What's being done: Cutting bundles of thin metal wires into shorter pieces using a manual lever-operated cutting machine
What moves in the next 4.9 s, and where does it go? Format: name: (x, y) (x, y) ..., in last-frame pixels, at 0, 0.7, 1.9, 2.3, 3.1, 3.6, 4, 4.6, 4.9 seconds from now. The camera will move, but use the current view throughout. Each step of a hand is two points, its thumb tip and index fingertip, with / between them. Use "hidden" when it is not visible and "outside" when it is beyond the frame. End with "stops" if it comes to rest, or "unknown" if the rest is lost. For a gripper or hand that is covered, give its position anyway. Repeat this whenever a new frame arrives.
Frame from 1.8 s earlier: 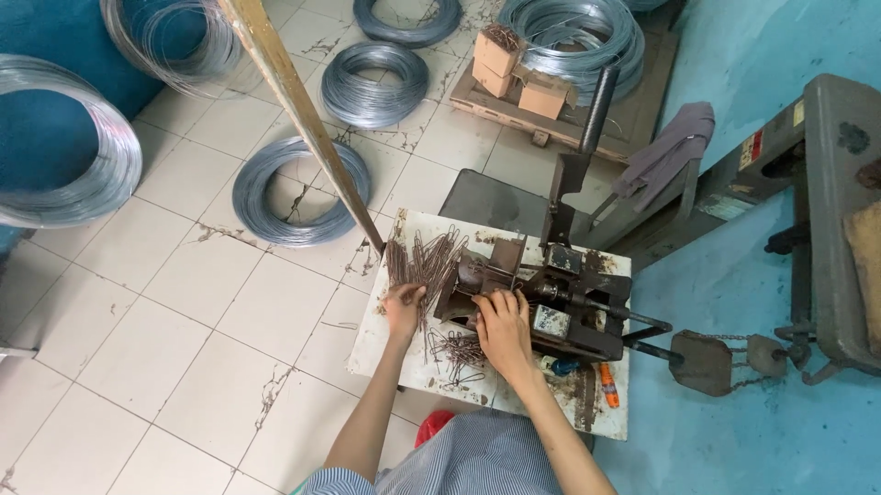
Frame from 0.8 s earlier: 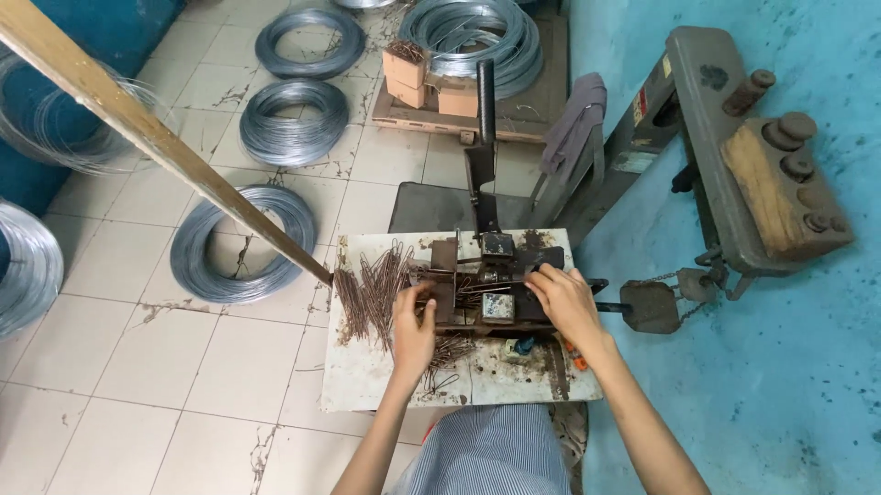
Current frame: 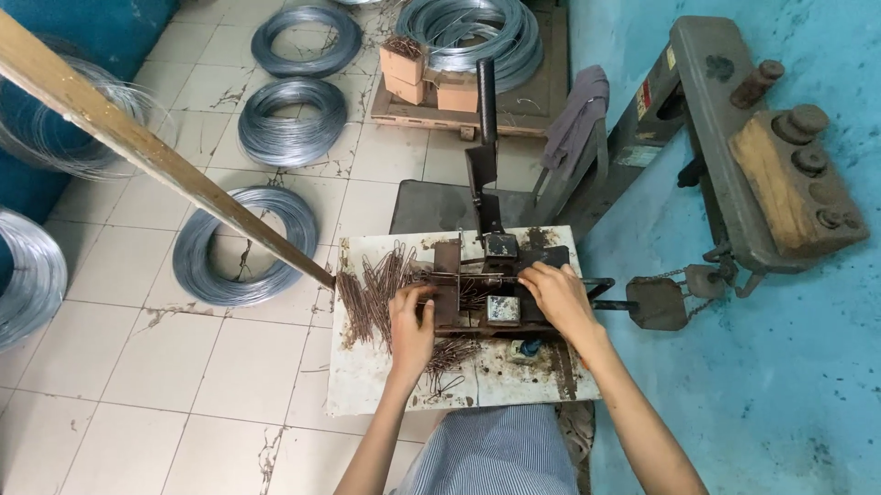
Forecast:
black crank handle with shaft: (600, 292) (600, 292) (600, 292) (599, 289) (596, 292) (600, 291) (596, 293) (583, 296) (583, 296)
left hand: (431, 305)/(436, 292) (444, 309)/(456, 272) (473, 312)/(457, 267) (465, 315)/(468, 274) (466, 316)/(468, 278) (465, 314)/(467, 278) (462, 310)/(458, 262) stops
right hand: (517, 280)/(522, 284) (494, 290)/(494, 284) (465, 361)/(479, 333) (586, 287)/(621, 278) (584, 276)/(599, 277) (590, 278)/(603, 281) (590, 282)/(603, 277) (469, 368)/(470, 371) (474, 381)/(475, 375)

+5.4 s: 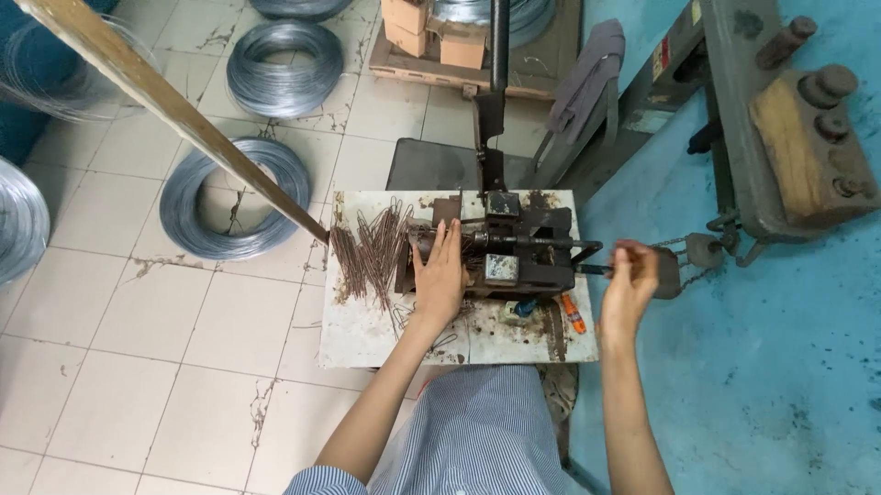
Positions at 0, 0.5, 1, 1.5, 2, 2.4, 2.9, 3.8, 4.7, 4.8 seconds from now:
black machine lever: (496, 94) (496, 94) (496, 94) (496, 94) (496, 94) (496, 94) (493, 85) (509, 286) stops
black crank handle with shaft: (585, 257) (594, 254) (586, 251) (609, 200) (582, 201) (582, 255) (585, 254) (585, 252) (573, 257) (574, 257)
left hand: (458, 270)/(457, 221) (459, 272)/(457, 220) (460, 270)/(456, 222) (459, 268)/(458, 226) (462, 269)/(457, 226) (472, 202)/(452, 188) (512, 63)/(465, 31) (524, 350)/(534, 347) (563, 372)/(529, 361) (561, 369)/(528, 361)
right hand: (620, 251)/(624, 245) (591, 245)/(593, 246) (585, 232)/(588, 262) (587, 232)/(584, 221) (575, 229)/(575, 234) (578, 227)/(581, 249) (575, 224)/(580, 222) (580, 237)/(577, 235) (569, 270)/(580, 254) (588, 283)/(578, 264)

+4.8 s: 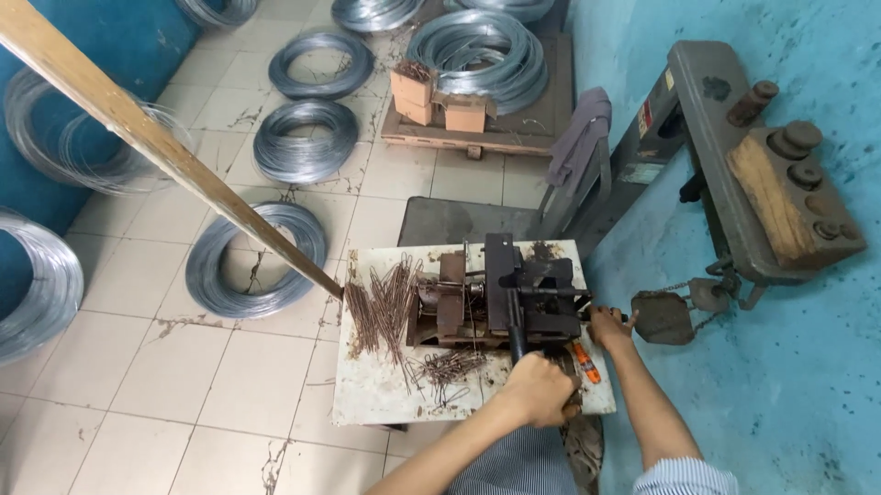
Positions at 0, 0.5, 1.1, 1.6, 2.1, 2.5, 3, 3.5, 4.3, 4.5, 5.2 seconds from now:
black crank handle with shaft: (584, 304) (588, 284) (593, 250) (616, 290) (591, 326) (586, 308) (588, 292) (584, 267) (599, 251) (603, 247) (618, 304)
left hand: (574, 418)/(540, 409) (577, 411)/(545, 406) (575, 408)/(545, 405) (578, 409)/(549, 406) (575, 399)/(555, 395) (576, 400)/(557, 392) (580, 394)/(563, 386) (579, 395)/(558, 393) (578, 390)/(575, 383) (577, 385)/(580, 372) (573, 379)/(581, 371)
right hand: (600, 330)/(588, 310) (608, 299)/(594, 281) (615, 215)/(626, 206) (670, 286)/(675, 286) (617, 370)/(621, 377) (602, 336)/(602, 342) (600, 299)/(594, 304) (604, 250)/(596, 249) (627, 208)/(630, 200) (633, 204)/(637, 201) (669, 302)/(674, 317)

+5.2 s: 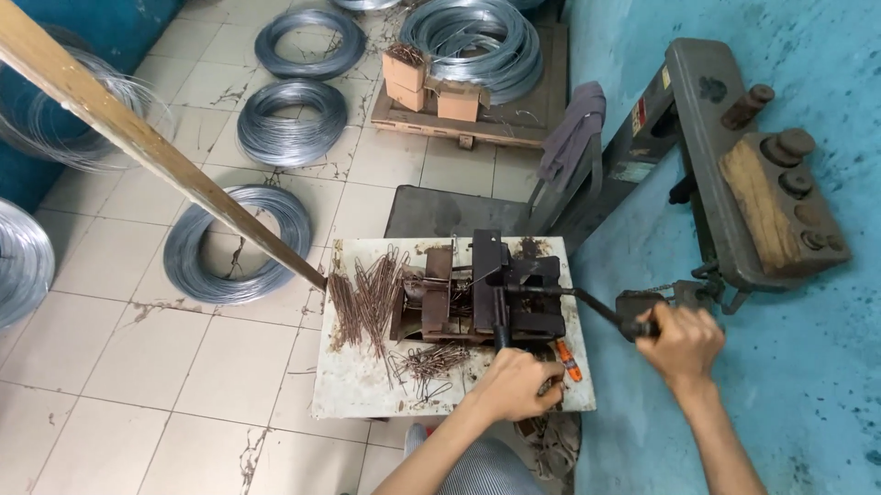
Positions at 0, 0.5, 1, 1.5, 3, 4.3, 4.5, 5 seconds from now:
black crank handle with shaft: (600, 309) (572, 323) (572, 296) (569, 258) (600, 311) (571, 327) (587, 339) (582, 251)
right hand: (650, 309)/(655, 324) (580, 361)/(589, 360) (578, 299)/(570, 305) (588, 227)/(589, 230) (653, 309)/(662, 330) (579, 368)/(587, 362) (616, 373)/(617, 382) (598, 220)/(610, 209)

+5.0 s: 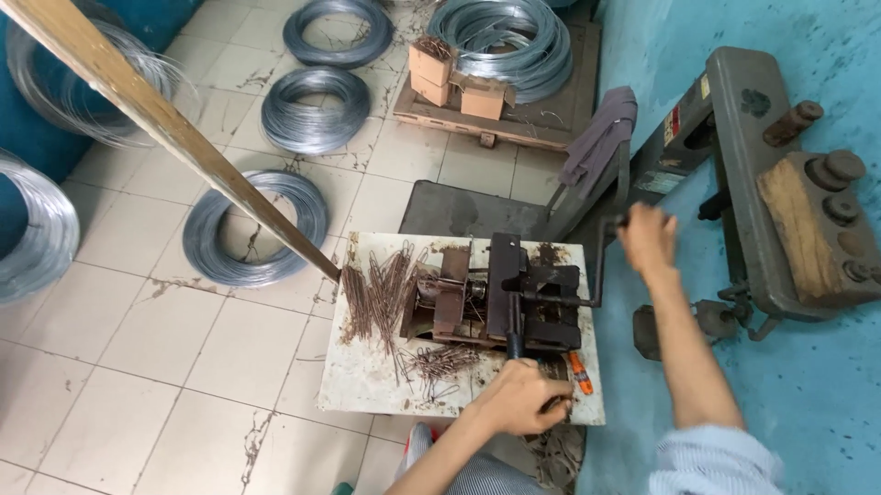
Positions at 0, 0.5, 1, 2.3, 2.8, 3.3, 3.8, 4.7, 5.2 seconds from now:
black crank handle with shaft: (600, 263) (585, 341) (617, 318) (612, 344) (610, 268) (582, 303) (593, 351) (612, 266) (587, 296)
left hand: (566, 400)/(570, 400) (560, 394)/(550, 409) (561, 403)/(565, 402) (563, 393)/(559, 406) (565, 392)/(559, 404) (566, 389)/(562, 398) (565, 389)/(562, 399) (568, 394)/(567, 401) (565, 385)/(558, 402)
right hand: (620, 231)/(633, 221) (593, 389)/(593, 383) (681, 355)/(680, 343) (659, 405)/(655, 394) (643, 237)/(663, 232) (583, 306)/(579, 294) (600, 409)/(599, 399) (638, 231)/(655, 228) (588, 287)/(589, 284)

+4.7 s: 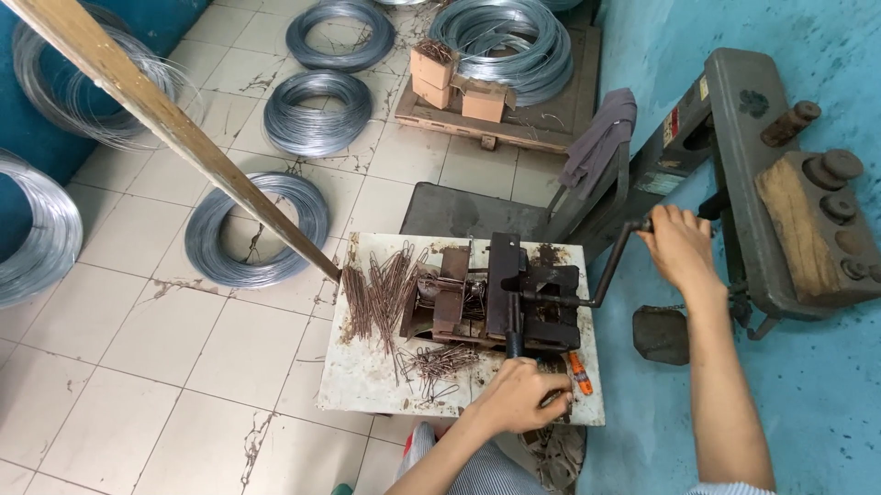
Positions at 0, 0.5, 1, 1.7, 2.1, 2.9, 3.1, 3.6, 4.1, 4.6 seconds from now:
black machine lever: (513, 337) (515, 336) (514, 335) (519, 333) (529, 215) (509, 156) stops
black crank handle with shaft: (611, 265) (587, 297) (588, 296) (598, 289) (598, 289) (598, 289) (592, 290) (590, 295) (588, 294) (585, 289)
left hand: (568, 393)/(567, 401) (565, 385)/(557, 401) (563, 385)/(556, 402) (465, 293)/(461, 271) (466, 293)/(464, 273) (469, 290)/(468, 262) (471, 274)/(476, 258) (467, 274)/(475, 261) (464, 275)/(474, 261) (465, 270)/(472, 244)
right hand: (638, 231)/(654, 228) (589, 289)/(590, 285) (595, 314)/(590, 273) (497, 379)/(512, 357) (521, 201)/(531, 184) (549, 192)/(552, 191) (597, 279)/(584, 293) (598, 273)/(579, 300) (607, 278)/(586, 300) (580, 283)/(583, 290)

